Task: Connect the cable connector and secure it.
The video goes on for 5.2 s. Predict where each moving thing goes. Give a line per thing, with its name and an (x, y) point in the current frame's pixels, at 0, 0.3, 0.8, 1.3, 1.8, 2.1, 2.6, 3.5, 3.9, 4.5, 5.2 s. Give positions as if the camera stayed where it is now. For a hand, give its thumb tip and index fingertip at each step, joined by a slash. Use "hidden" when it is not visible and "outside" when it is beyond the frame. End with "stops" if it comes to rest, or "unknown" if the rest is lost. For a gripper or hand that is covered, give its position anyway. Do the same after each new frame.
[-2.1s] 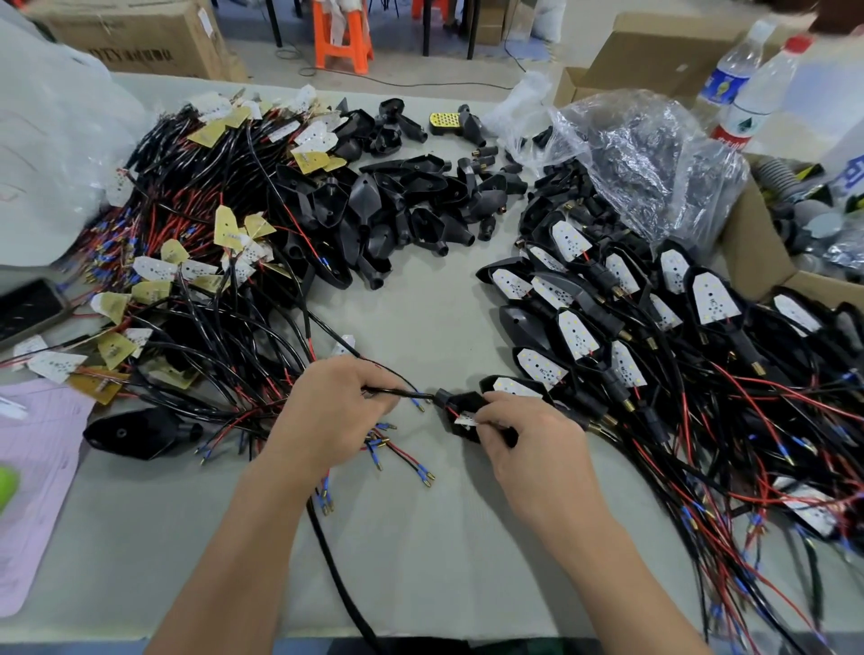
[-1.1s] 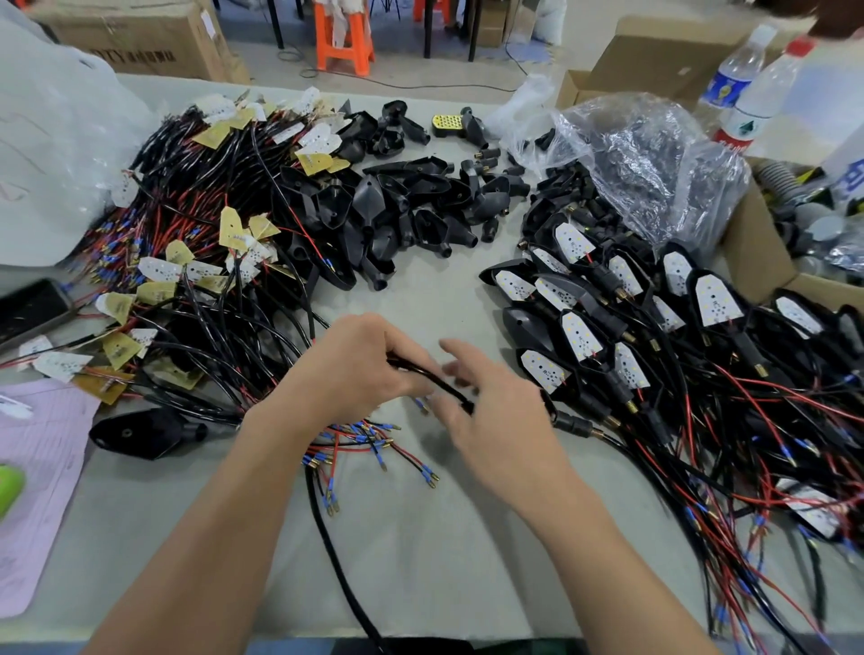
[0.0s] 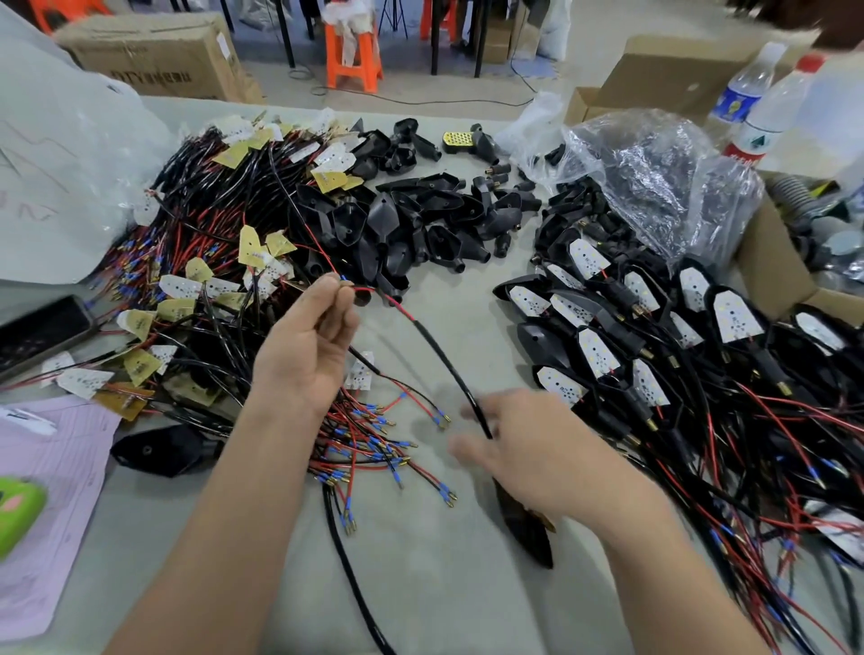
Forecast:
black mirror housing with cable and LED board: (524, 524) (532, 536) (525, 557) (524, 528) (503, 502) (511, 509) (516, 523) (532, 563) (533, 566) (530, 565) (513, 523)
black connector stem with brass tip: hidden hidden hidden hidden hidden hidden (578, 216) (514, 305) (529, 278) (515, 291) (487, 301)
left hand: (333, 282)/(336, 282) (356, 250)/(371, 239) (438, 284)/(453, 274) (445, 292)/(444, 280) (452, 287)/(459, 275) (458, 297)/(468, 288) (444, 310)/(449, 303) (471, 319)/(482, 309) (469, 315)/(486, 321) (453, 319)/(467, 322) (453, 363)/(467, 362)
right hand: (447, 436)/(470, 437) (433, 312)/(415, 317) (460, 322)/(445, 328) (610, 204)/(583, 213) (610, 247)/(589, 252) (622, 248)/(609, 259) (593, 213)/(575, 214) (508, 316)/(512, 277) (525, 271)/(542, 249) (512, 291)/(524, 262) (482, 302)/(498, 283)

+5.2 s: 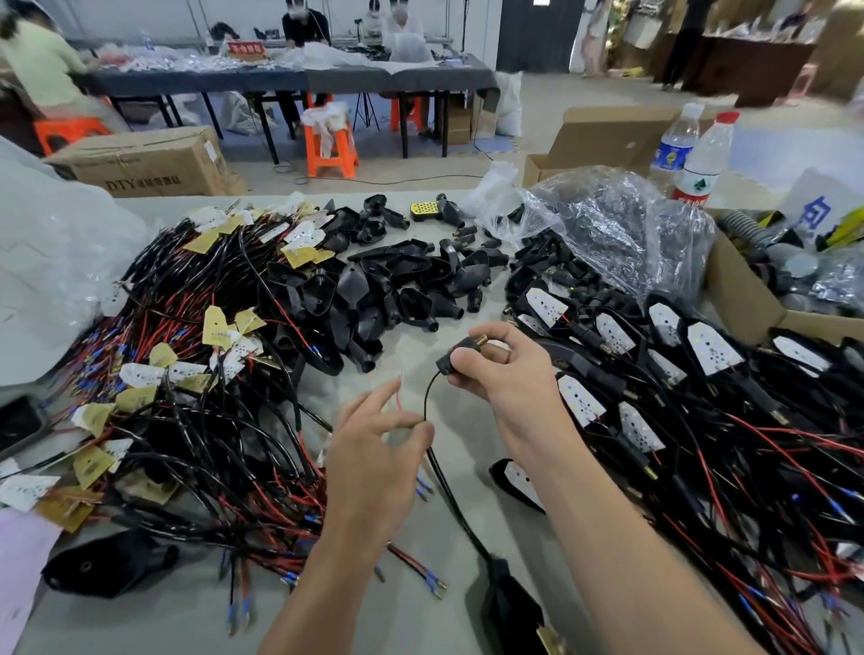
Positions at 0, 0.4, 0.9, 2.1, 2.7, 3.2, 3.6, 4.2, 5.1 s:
black mirror housing with cable and LED board: (513, 610) (496, 585) (503, 598) (503, 577) (505, 575) (510, 578) (512, 582) (506, 588) (424, 601)
black connector stem with brass tip: (458, 357) (435, 391) (434, 412) (446, 375) (451, 374) (450, 380) (444, 379) (455, 397) (457, 392)
left hand: (431, 425)/(444, 423) (430, 415)/(431, 420) (410, 390)/(426, 385) (409, 397)/(415, 403) (411, 387)/(402, 383) (416, 400)/(416, 396) (438, 402)/(426, 405) (457, 408)/(468, 421) (455, 404)/(467, 410)
right hand: (453, 358)/(466, 337) (433, 379)/(433, 374) (440, 378)/(427, 389) (469, 360)/(454, 361) (475, 362)/(460, 360) (469, 362)/(458, 363) (462, 358)/(447, 360) (470, 347)/(467, 346) (491, 332)/(484, 342)

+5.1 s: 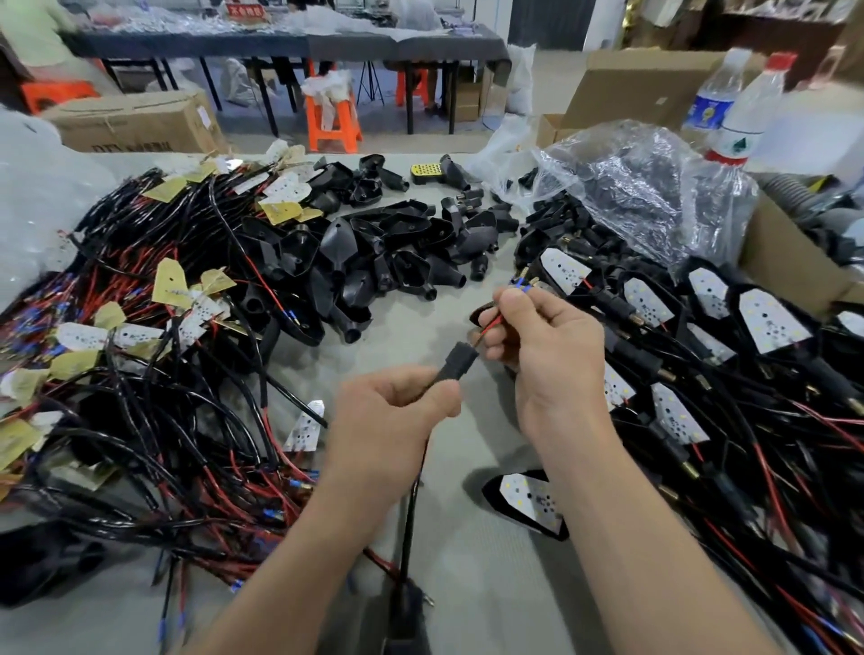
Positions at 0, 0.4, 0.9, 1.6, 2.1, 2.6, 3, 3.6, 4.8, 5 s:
black mirror housing with cable and LED board: (405, 624) (429, 610) (403, 529) (405, 436) (415, 370) (414, 379) (408, 374) (401, 381) (448, 332) (448, 332)
black connector stem with brass tip: (455, 366) (462, 388) (426, 366) (453, 348) (487, 329) (487, 338) (480, 334) (458, 353) (497, 365) (497, 365)
left hand: (453, 381)/(466, 388) (453, 398)/(468, 434) (425, 377)/(449, 402) (433, 374)/(451, 388) (402, 377)/(427, 348) (427, 383)/(445, 369) (437, 392)/(438, 368) (424, 380)/(432, 363) (342, 350)/(355, 340) (301, 372)/(294, 331)
right hand: (499, 295)/(490, 305) (573, 273)/(567, 273) (455, 320)/(440, 332) (473, 333)/(459, 329) (504, 311)/(493, 306) (501, 293)/(510, 343) (493, 292)/(499, 331) (452, 331)/(467, 359) (412, 417)/(393, 413) (366, 392)/(346, 385)

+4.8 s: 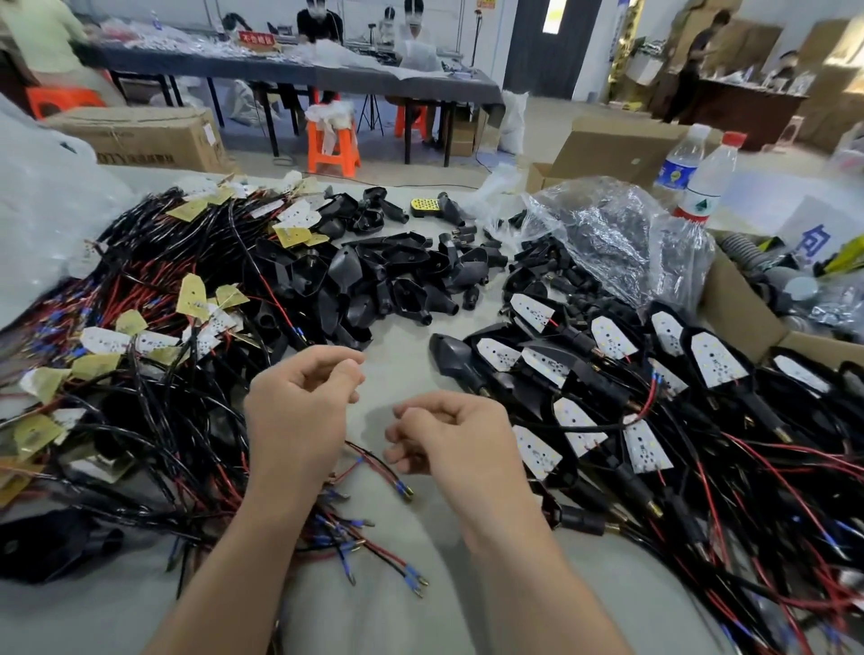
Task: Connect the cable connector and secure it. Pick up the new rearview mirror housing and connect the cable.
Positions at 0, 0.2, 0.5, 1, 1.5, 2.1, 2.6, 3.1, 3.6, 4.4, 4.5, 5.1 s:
black mirror housing: (355, 334) (355, 334) (355, 334) (321, 360) (204, 353) (262, 348) (362, 389) (354, 391) (371, 395) (365, 390) (357, 381) (379, 378)
black cable with white LED board and red lead: hidden hidden hidden hidden (291, 398) (394, 263) (485, 304) (530, 306) (532, 310) (510, 329) (510, 325) (522, 336)
left hand: (350, 364)/(363, 356) (309, 382)/(305, 345) (318, 388)/(294, 342) (292, 344)/(313, 335) (178, 349)/(223, 328) (225, 335)/(262, 334) (370, 356)/(392, 365) (358, 357)/(372, 384) (383, 367)/(398, 383) (362, 351)/(381, 389) (348, 344)/(371, 380) (363, 344)/(395, 359)
right hand: (409, 426)/(393, 422) (367, 403)/(351, 396) (338, 369)/(357, 319) (335, 376)/(333, 374) (311, 375)/(316, 389) (380, 295)/(365, 299) (419, 360)/(409, 352) (456, 337)/(453, 331) (461, 344)/(451, 338) (443, 350)/(441, 345) (438, 359)/(435, 349) (449, 342)/(443, 338)

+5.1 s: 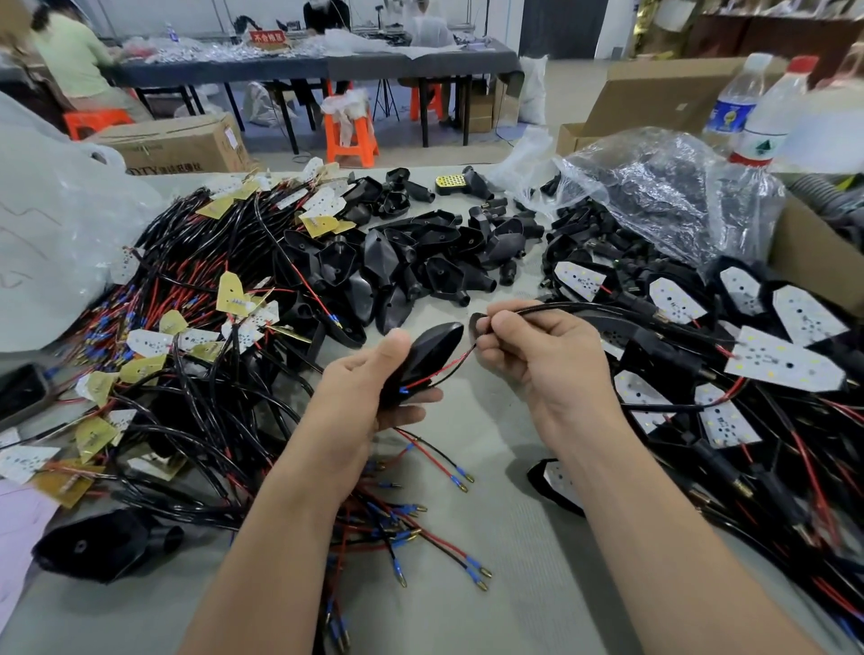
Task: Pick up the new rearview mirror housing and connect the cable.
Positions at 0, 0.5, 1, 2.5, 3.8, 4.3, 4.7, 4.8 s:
black mirror housing: (423, 362) (431, 356) (420, 343) (518, 305) (477, 342) (459, 381) (438, 368) (441, 369)
black cable with white LED board and red lead: (574, 307) (580, 312) (618, 302) (393, 312) (532, 467) (521, 479) (504, 483) (504, 485)
left hand: (403, 326)/(437, 340) (411, 334)/(420, 350) (383, 340)/(403, 349) (246, 344)/(245, 320) (449, 351)/(450, 322) (437, 353)/(439, 355) (423, 335)/(423, 327) (425, 341)/(442, 344)
right hand: (492, 320)/(486, 315) (479, 318)/(477, 333) (503, 328)/(500, 331) (503, 325)/(518, 292) (473, 333)/(439, 337) (447, 341)/(422, 369) (437, 363)/(418, 365) (439, 363)/(421, 362)

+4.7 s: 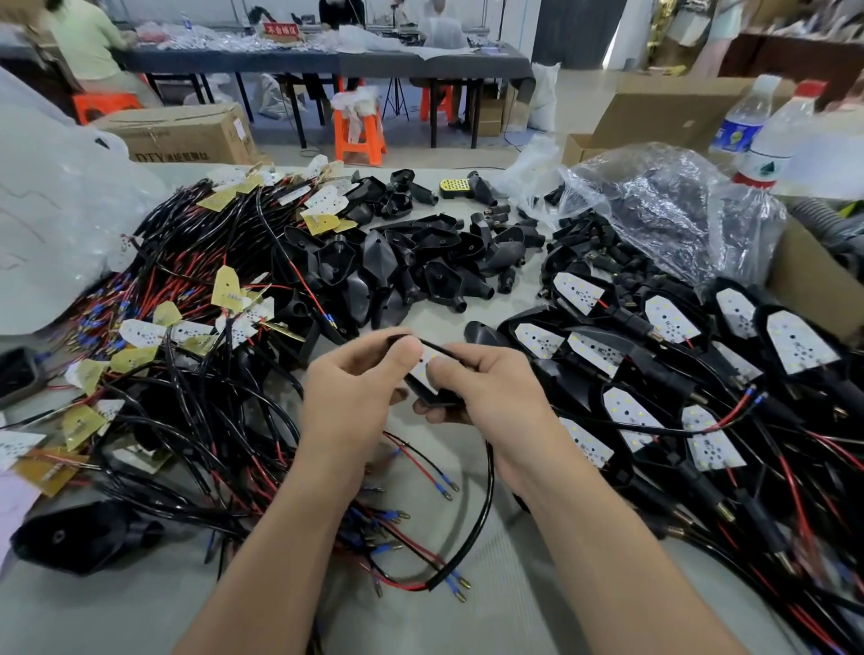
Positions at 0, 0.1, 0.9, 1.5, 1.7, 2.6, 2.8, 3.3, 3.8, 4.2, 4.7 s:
black mirror housing: (429, 374) (432, 376) (340, 331) hidden hidden (505, 389) (515, 390) (512, 388) (513, 385) (513, 386) hidden
black cable with white LED board and red lead: (489, 493) (489, 495) (442, 298) (511, 320) (503, 314) (398, 454) (400, 460) (450, 481) (449, 485) (451, 483) (434, 475)
black connector stem with brass tip: hidden hidden hidden hidden hidden hidden hidden hidden hidden (461, 317) (434, 385)
left hand: (416, 340)/(417, 332) (417, 346)/(434, 350) (311, 325)/(317, 326) (398, 434)/(432, 433) (373, 423)/(402, 407) (378, 334)/(392, 347) (397, 340)/(411, 346) (452, 361)/(457, 352) (426, 371)/(429, 360) (425, 367)/(429, 359) (409, 362)/(415, 352)
right hand: (429, 369)/(409, 370) (431, 369)/(412, 368) (490, 373)/(477, 303) (518, 316)/(506, 290) (500, 312)/(494, 305) (369, 411)/(413, 447) (378, 406)/(418, 446) (528, 269)/(532, 274) (500, 282)/(499, 281) (476, 307)/(480, 297) (450, 390)/(447, 373)

